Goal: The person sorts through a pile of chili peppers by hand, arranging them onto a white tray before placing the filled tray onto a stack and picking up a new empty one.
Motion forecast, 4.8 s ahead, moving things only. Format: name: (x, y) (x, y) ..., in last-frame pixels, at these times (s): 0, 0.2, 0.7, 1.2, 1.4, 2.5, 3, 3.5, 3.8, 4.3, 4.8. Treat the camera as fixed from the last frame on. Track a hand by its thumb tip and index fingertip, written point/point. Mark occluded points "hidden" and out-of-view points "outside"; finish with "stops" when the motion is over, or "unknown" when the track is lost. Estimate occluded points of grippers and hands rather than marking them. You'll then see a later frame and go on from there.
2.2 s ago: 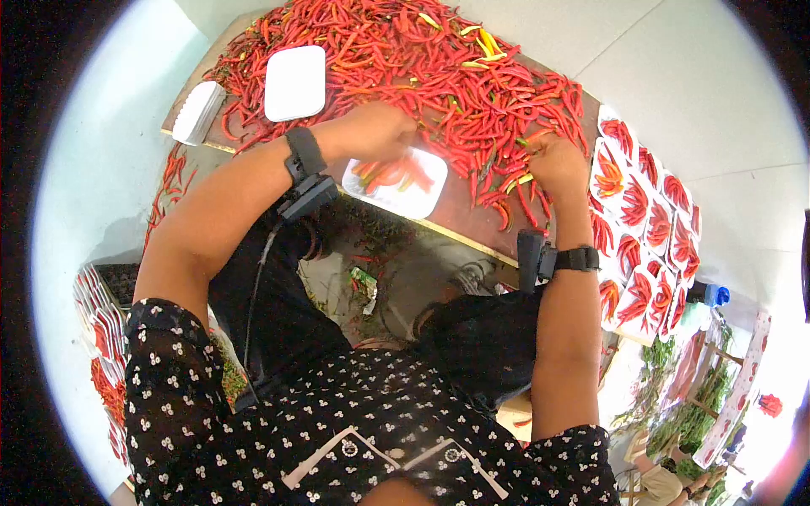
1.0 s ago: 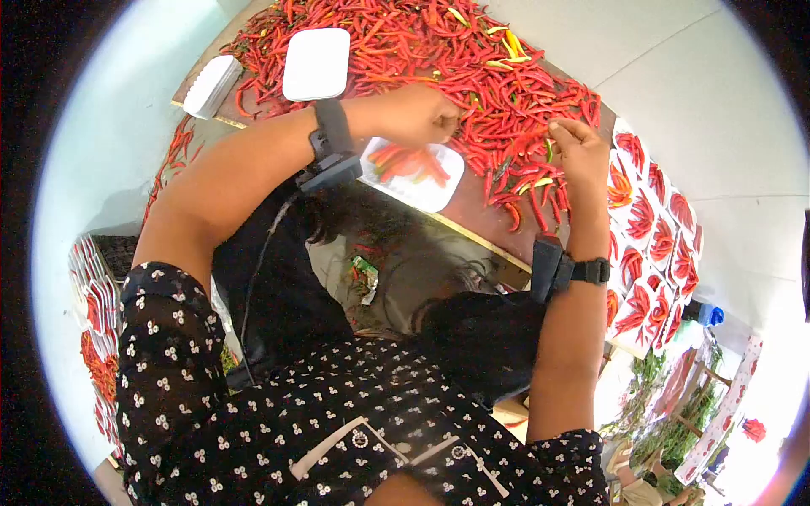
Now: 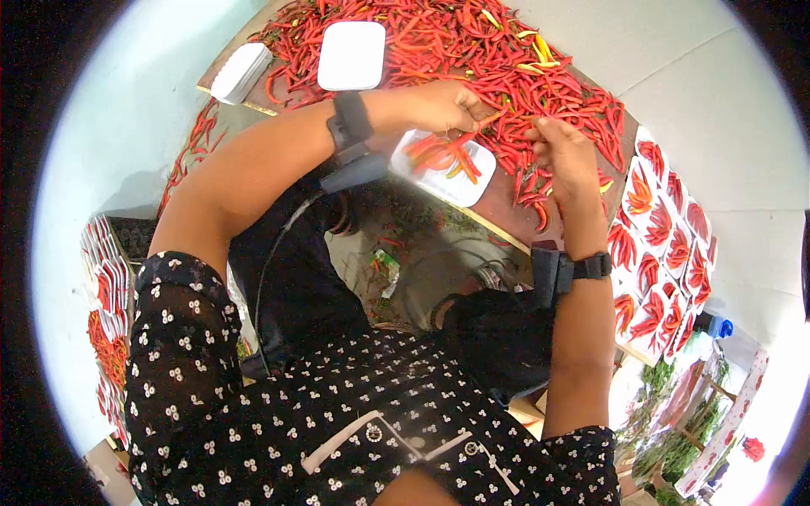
empty white foam tray: (352, 56) (352, 56) (352, 56) (352, 56) (359, 58) (279, 45) (250, 58) (260, 58) (253, 60) stops
left hand: (477, 131)/(481, 131) (484, 131)/(474, 135) (483, 132)/(486, 132) (460, 68)/(465, 47) (386, 39)/(383, 3) (252, 48)/(247, 33) (225, 70)/(224, 63) (239, 52)/(227, 37) (367, 35)/(370, 34) (393, 55)/(398, 48) (407, 74)/(407, 72)
right hand: (536, 119)/(529, 124) (575, 122)/(565, 122) (594, 167)/(595, 170) (592, 159)/(595, 163) (582, 151)/(583, 153) (557, 154)/(560, 155) (540, 150)/(548, 149) (546, 156)/(552, 157) (542, 152)/(546, 151) (544, 157)/(547, 156) (525, 149)/(530, 150)

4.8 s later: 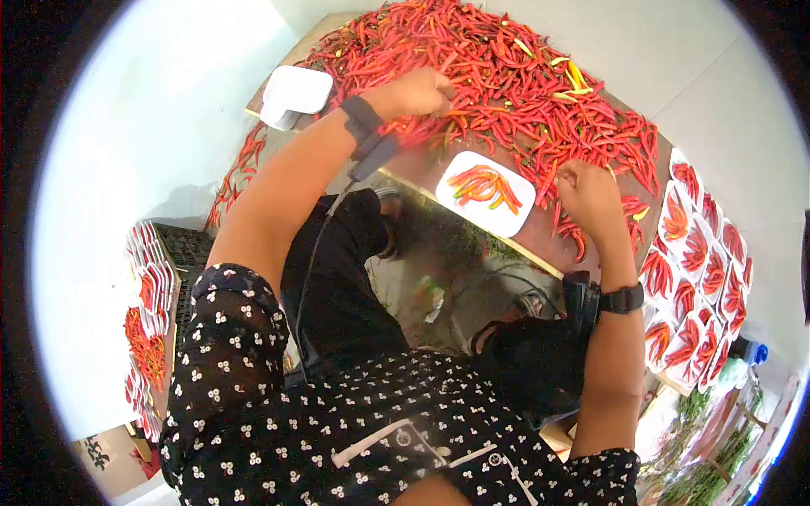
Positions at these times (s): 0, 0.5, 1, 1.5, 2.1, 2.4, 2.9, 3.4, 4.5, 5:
red chili pepper: (447, 65) (468, 152) (473, 163) (474, 173) (477, 181) (476, 181) (480, 182) (480, 183) (472, 183) (467, 172)
left hand: (448, 107)/(448, 105) (460, 172)/(464, 162) (463, 178)/(474, 164) (466, 183)/(477, 165) (473, 187)/(477, 167) (475, 185)/(482, 164) (474, 183)/(469, 170) (476, 183)/(470, 170) (467, 169)/(469, 162) (476, 135)/(477, 134)
right hand: (562, 179)/(567, 180) (532, 187)/(537, 185) (530, 189)/(535, 186) (517, 196)/(510, 182) (513, 195)/(503, 179) (513, 194)/(502, 177) (514, 193)/(504, 177) (514, 195)/(501, 178) (513, 194)/(500, 175) (517, 198)/(511, 180)

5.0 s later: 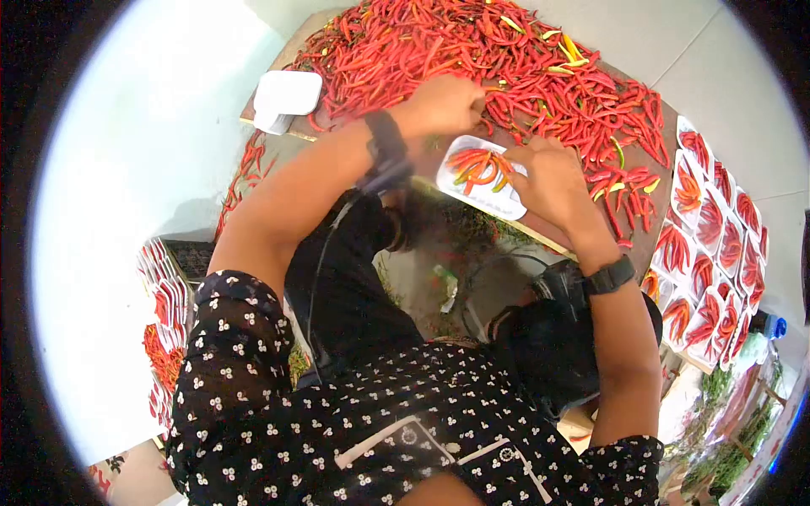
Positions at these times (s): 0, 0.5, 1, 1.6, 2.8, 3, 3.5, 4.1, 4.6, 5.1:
orange chili pepper: hidden hidden (485, 77) (515, 105) (503, 117) (499, 117) (504, 160) stops
left hand: (471, 117)/(472, 116) (464, 93)/(466, 85) (465, 90)/(462, 82) (517, 126)/(520, 118) (500, 117)/(506, 113) (491, 124)/(494, 119) (485, 150)/(492, 145) stops
right hand: (520, 178)/(512, 160) (538, 173)/(534, 150) (540, 172)/(538, 150) (521, 125)/(523, 120) (530, 172)/(533, 170) (530, 171)/(531, 167) (522, 170)/(526, 165) (530, 172)/(533, 169) (518, 170)/(530, 175) (527, 177)/(535, 174)

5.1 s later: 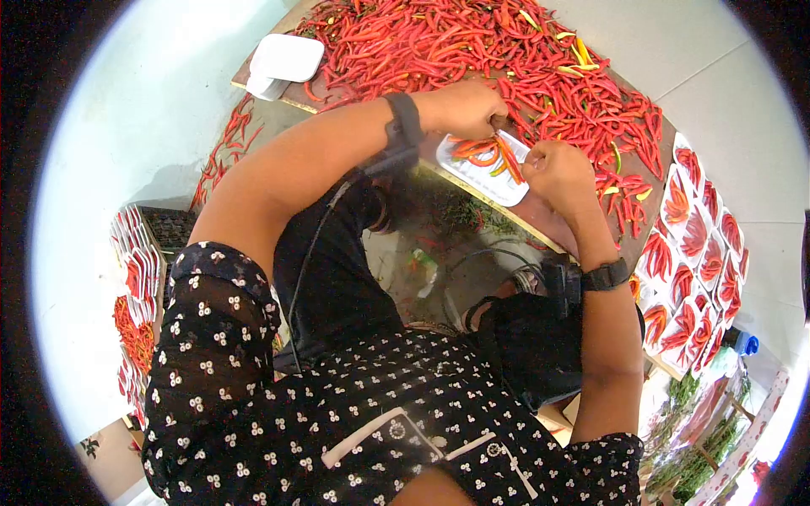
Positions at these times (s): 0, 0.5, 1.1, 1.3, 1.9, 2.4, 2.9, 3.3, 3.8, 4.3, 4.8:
left hand: (486, 134)/(490, 129) (484, 133)/(487, 127) (490, 134)/(492, 128) (493, 131)/(495, 126) (447, 51)/(447, 42) (436, 66)/(438, 61) (466, 66)/(463, 70) (435, 51)/(434, 40) (461, 78)/(461, 71) (411, 37)/(408, 36) (376, 45)/(377, 48)
right hand: (527, 170)/(534, 168) (525, 169)/(536, 165) (532, 162)/(538, 161) (530, 161)/(536, 161) (545, 158)/(553, 162) (545, 159)/(557, 161) (537, 149)/(542, 151) (533, 152)/(540, 152) (543, 158)/(549, 161) (551, 155)/(557, 156) (575, 130)/(580, 131)

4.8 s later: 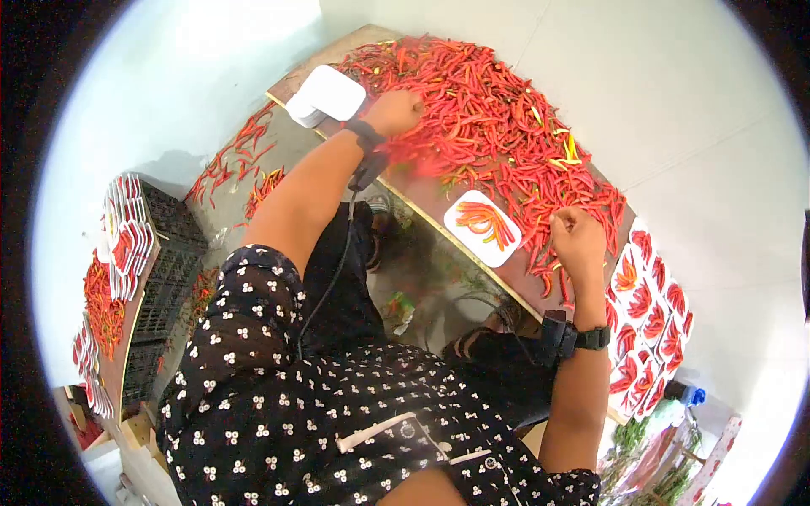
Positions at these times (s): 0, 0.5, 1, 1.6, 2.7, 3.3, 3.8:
small red chili pepper: (419, 104) (431, 136) (469, 139) (516, 198) (487, 212) stops
left hand: (417, 113)/(416, 114) (419, 148)/(419, 143) (465, 145)/(470, 142) (508, 198)/(507, 194) (483, 209)/(486, 198) (481, 205)/(481, 201) (483, 182)/(482, 171)
right hand: (555, 218)/(558, 218) (540, 205)/(543, 206) (529, 206)/(531, 203) (522, 211)/(523, 210) (521, 220)/(521, 222) (516, 228)/(517, 231) (521, 226)/(522, 230)

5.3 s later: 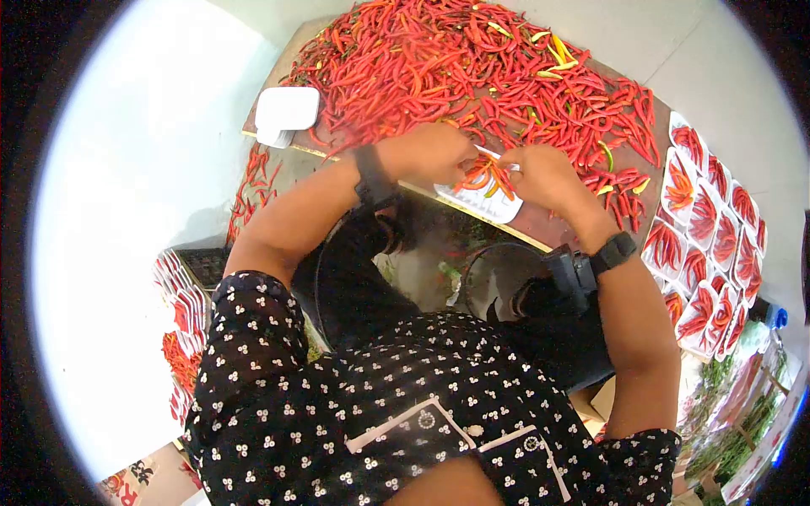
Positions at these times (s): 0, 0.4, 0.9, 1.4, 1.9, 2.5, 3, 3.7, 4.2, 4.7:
thin red chili pepper: hidden hidden hidden hidden hidden (366, 85) (435, 103) (488, 157) (484, 159) (488, 166)
left hand: (473, 177)/(480, 167) (465, 179)/(469, 170) (467, 180)/(469, 168) (471, 179)/(468, 170) (451, 165)/(457, 153) (364, 94)/(360, 88) (423, 103)/(424, 103) (480, 167)/(483, 168) (479, 156)/(482, 152) (480, 164)/(487, 157)
right hand: (514, 175)/(507, 169) (509, 183)/(495, 172) (508, 179)/(495, 165) (508, 178)/(496, 162) (501, 176)/(488, 162) (517, 162)/(510, 154) (509, 148)/(508, 138) (495, 170)/(497, 167) (508, 172)/(512, 170) (505, 174)/(507, 171)

